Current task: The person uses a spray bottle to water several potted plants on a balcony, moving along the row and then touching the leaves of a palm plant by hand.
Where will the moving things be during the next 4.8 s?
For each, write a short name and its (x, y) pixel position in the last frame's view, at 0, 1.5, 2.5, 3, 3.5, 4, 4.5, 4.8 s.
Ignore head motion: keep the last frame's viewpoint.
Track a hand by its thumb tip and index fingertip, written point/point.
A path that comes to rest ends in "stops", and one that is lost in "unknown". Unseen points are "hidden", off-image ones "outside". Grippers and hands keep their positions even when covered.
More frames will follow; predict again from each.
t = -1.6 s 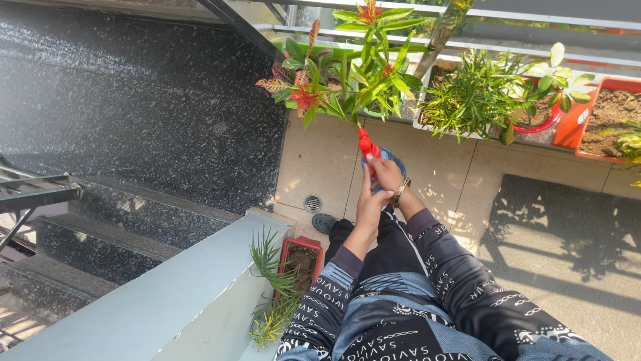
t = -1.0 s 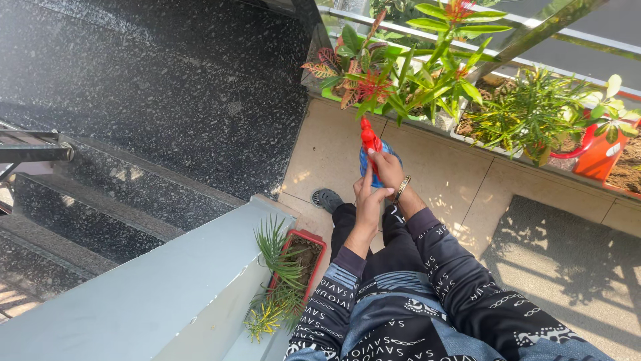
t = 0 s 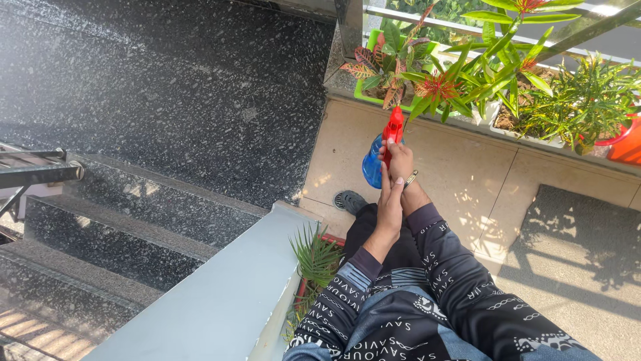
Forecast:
blue spray bottle with red pump top: (383, 152) (388, 159) (364, 148) (365, 149) (372, 141) stops
left hand: (397, 178)/(386, 165) (418, 179)/(407, 169) (398, 167)/(374, 153) (397, 170)/(372, 153) (408, 166)/(382, 146) (416, 160)/(391, 138) stops
right hand: (391, 140)/(384, 144) (385, 147)/(380, 154) (367, 120)/(362, 128) (372, 122)/(366, 128) (382, 116)/(374, 121) (388, 109)/(381, 114) (387, 105)/(381, 110) (378, 109)/(372, 117)

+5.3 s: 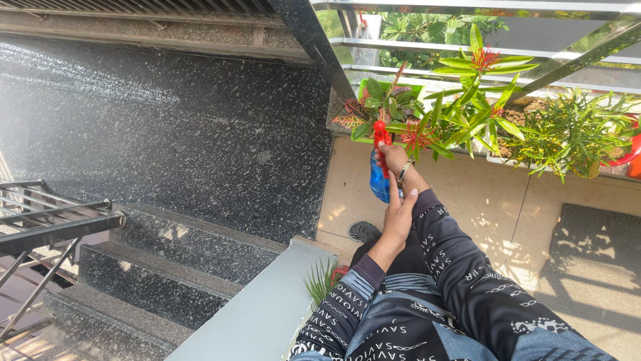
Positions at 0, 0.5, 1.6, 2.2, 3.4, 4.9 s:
blue spray bottle with red pump top: (381, 165) (409, 171) (421, 174) (420, 173) (405, 192) (375, 184)
left hand: (415, 190)/(391, 172) (450, 207)/(426, 180) (464, 215)/(438, 185) (464, 218)/(436, 188) (448, 230)/(426, 205) (394, 236)/(378, 215)
right hand: (379, 141)/(376, 151) (415, 144)/(409, 152) (426, 152)/(420, 160) (426, 156)/(419, 162) (405, 179)/(398, 185) (378, 173)/(371, 175)

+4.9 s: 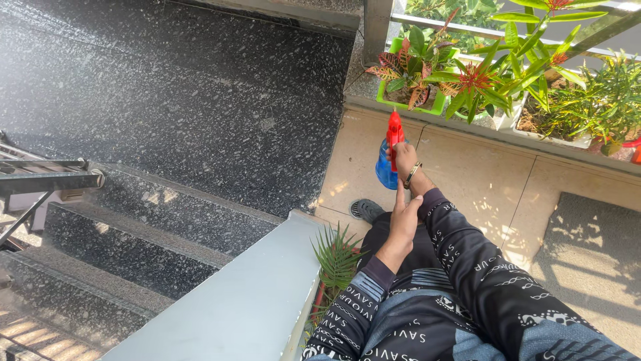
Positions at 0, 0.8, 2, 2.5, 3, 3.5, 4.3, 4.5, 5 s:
blue spray bottle with red pump top: (391, 154) (400, 158) (404, 147) (381, 248) outside outside outside outside outside
left hand: (420, 198)/(400, 179) (423, 190)/(424, 178) (397, 170)/(396, 159) (379, 272)/(379, 245) outside outside outside outside outside
right hand: (396, 143)/(388, 145) (406, 133)/(398, 135) (425, 173)/(404, 156) (419, 278)/(386, 264) outside outside outside outside outside

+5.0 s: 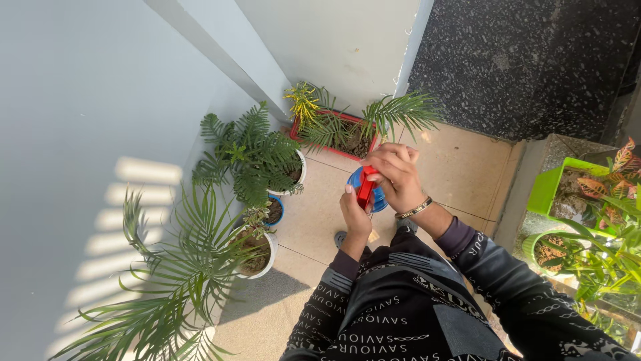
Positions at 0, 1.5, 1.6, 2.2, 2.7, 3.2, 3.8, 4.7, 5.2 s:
blue spray bottle with red pump top: (368, 189) (380, 194) (380, 192) (375, 192) (375, 186) (375, 184) (385, 191) (391, 194) (408, 200)
left hand: (345, 185)/(370, 192) (355, 185)/(377, 202) (357, 186)/(380, 203) (359, 185)/(380, 202) (355, 180)/(376, 191) (356, 181)/(376, 190) (365, 183)/(381, 202) (383, 188)/(395, 195) (411, 198)/(424, 201)
right hand: (365, 176)/(363, 161) (371, 177)/(366, 165) (371, 170)/(366, 155) (378, 180)/(373, 168) (372, 173)/(368, 161) (373, 166)/(370, 148) (379, 170)/(372, 152) (399, 182)/(393, 170) (422, 200)/(417, 204)

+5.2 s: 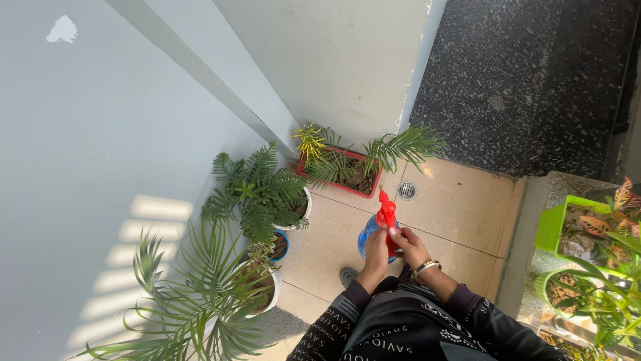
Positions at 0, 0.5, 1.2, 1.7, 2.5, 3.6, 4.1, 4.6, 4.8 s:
blue spray bottle with red pump top: (382, 230) (383, 210) (353, 199) (354, 202) (350, 214) (343, 215) (342, 215) (329, 206) (337, 197)
left hand: (384, 227)/(396, 231) (392, 225)/(386, 239) (384, 241)/(392, 230) (367, 246)/(382, 232) (353, 262)/(365, 248) (345, 263)/(359, 258) (346, 264)/(360, 257) (348, 259)/(358, 253) (347, 258)/(357, 249)
right hand: (394, 230)/(391, 234) (389, 212)/(388, 219) (362, 197)/(356, 199) (365, 201)/(354, 202) (362, 207)/(353, 215) (354, 210)/(345, 216) (349, 208)/(342, 215) (337, 199)/(330, 205) (347, 200)/(339, 203)

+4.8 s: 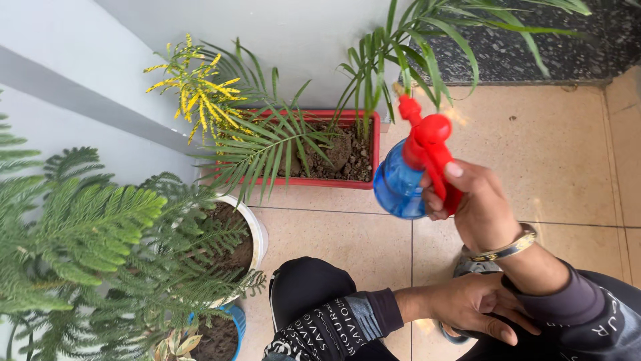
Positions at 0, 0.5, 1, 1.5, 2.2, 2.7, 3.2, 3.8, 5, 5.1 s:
blue spray bottle with red pump top: (414, 168) (402, 217) (438, 174) (526, 167) (624, 160) (617, 164) (617, 147) (606, 138) outside outside
left hand: (512, 338)/(530, 301) (527, 344)/(539, 320) (542, 353)/(562, 297) (566, 360)/(600, 288) outside (517, 224)/(526, 221) (448, 137)/(411, 101) (425, 125)/(412, 96) (401, 116)/(399, 91) (401, 116)/(399, 90)
right hand: (453, 166)/(427, 184) (414, 192)/(406, 213) (484, 173)/(453, 185) (619, 160)/(551, 179) outside outside outside outside outside outside

